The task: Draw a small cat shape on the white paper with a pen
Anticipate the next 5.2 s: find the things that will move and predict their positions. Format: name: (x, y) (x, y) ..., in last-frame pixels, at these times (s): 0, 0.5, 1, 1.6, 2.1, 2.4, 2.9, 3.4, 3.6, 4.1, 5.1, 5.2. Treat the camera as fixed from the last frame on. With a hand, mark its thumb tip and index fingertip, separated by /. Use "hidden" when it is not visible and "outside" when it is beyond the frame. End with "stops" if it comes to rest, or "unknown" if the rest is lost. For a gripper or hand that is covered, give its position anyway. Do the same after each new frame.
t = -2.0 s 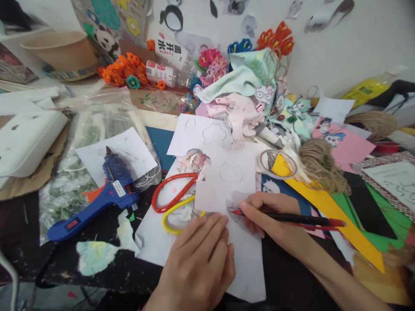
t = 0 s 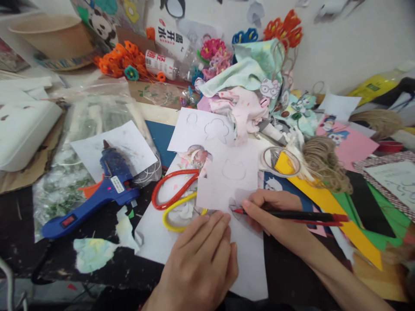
black and red pen: (290, 215) (291, 215) (291, 214) (291, 215) (290, 214) (292, 213) (293, 213) (294, 213) (293, 214) (296, 213) (329, 260) (334, 267)
left hand: (231, 242)/(236, 232) (230, 240)/(235, 232) (230, 240)/(234, 231) (230, 241)/(235, 231) (230, 241)/(235, 231) (230, 241)/(234, 231) (232, 239)/(235, 229) (230, 242)/(234, 232) (230, 240)/(235, 230) (231, 240)/(235, 230) (236, 246)/(247, 239) (235, 245)/(246, 236)
right hand: (240, 201)/(257, 222) (240, 202)/(259, 225) (241, 201)/(259, 224) (241, 200)/(257, 222) (240, 200)/(256, 222) (243, 203)/(262, 226) (243, 202)/(261, 224) (244, 203)/(263, 226) (243, 202)/(262, 227) (246, 202)/(266, 226) unknown

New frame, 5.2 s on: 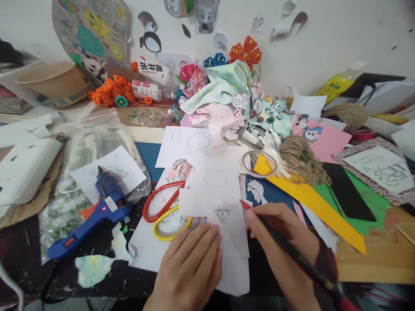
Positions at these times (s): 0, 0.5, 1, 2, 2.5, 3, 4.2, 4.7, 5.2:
black and red pen: (293, 253) (269, 258) (259, 249) (262, 249) (241, 271) (296, 290) (273, 248) stops
left hand: (215, 245)/(225, 237) (215, 245)/(222, 235) (214, 242)/(220, 235) (213, 241)/(220, 233) outside/(240, 278) (244, 295)/(247, 297) (218, 248)/(224, 237) stops
right hand: (250, 211)/(255, 216) (239, 222)/(244, 255) (237, 221)/(243, 253) (243, 218)/(246, 252) (257, 266)/(239, 248) (264, 256)/(264, 253) (234, 217)/(242, 245) (234, 217)/(241, 243) unknown

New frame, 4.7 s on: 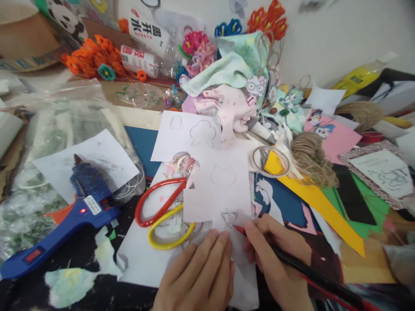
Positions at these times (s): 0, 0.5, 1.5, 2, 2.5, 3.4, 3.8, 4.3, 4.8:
black and red pen: (293, 263) (295, 264) (299, 266) (292, 248) (300, 242) (226, 224) (236, 223) (237, 221) (231, 232)
left hand: (227, 260)/(232, 245) (227, 260)/(232, 246) (224, 261)/(231, 245) (226, 262)/(235, 248) (226, 262)/(233, 248) (246, 233)/(239, 234) (251, 233)/(246, 234) (248, 233)/(245, 236) (247, 236)/(244, 241)

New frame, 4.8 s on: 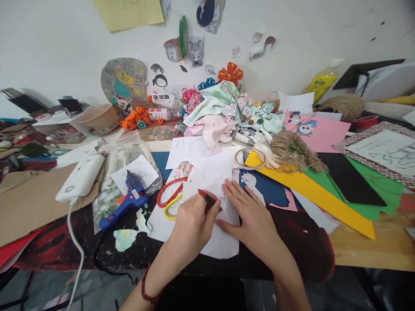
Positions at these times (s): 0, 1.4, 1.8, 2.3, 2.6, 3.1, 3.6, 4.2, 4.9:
black and red pen: (209, 199) (188, 198) (242, 250) (260, 222) (262, 211) (255, 205) stops
left hand: (220, 201)/(218, 205) (197, 200)/(195, 208) (237, 244)/(230, 257) (232, 254)/(234, 233) (214, 228)/(219, 216) (205, 220)/(210, 211) stops
right hand: (219, 216)/(220, 185) (249, 211)/(243, 198) (235, 221)/(224, 212) (239, 200)/(238, 198) (235, 189)/(239, 185) (224, 189)/(233, 203) (226, 190)/(233, 211) stops

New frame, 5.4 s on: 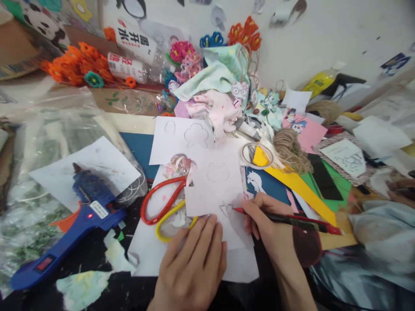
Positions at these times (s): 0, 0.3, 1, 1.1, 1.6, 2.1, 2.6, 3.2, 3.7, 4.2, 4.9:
black and red pen: (285, 219) (286, 230) (287, 223) (286, 222) (287, 224) (286, 225) (286, 227) (288, 228) stops
right hand: (242, 198)/(250, 221) (243, 201)/(251, 224) (241, 198)/(250, 224) (242, 198)/(250, 223) (241, 201)/(249, 225) (242, 203)/(250, 226) (241, 203)/(250, 228) (241, 204)/(251, 229) stops

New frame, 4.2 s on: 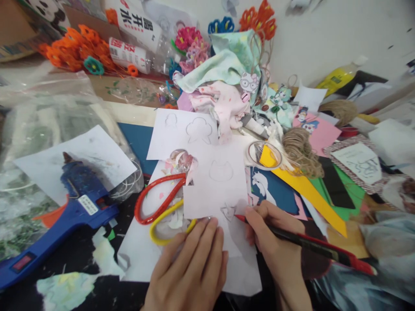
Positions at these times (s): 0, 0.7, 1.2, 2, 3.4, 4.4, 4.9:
black and red pen: (300, 240) (299, 242) (299, 242) (297, 244) (236, 219) (228, 222) (235, 218)
left hand: (219, 247)/(224, 232) (219, 246)/(224, 231) (218, 248)/(225, 232) (220, 248)/(225, 231) (259, 222)/(249, 232) (247, 221)/(238, 232) (248, 223)/(240, 233)
right hand: (246, 207)/(256, 235) (243, 208)/(254, 238) (243, 210)/(256, 239) (242, 212)/(256, 241) (228, 233)/(230, 190) stops

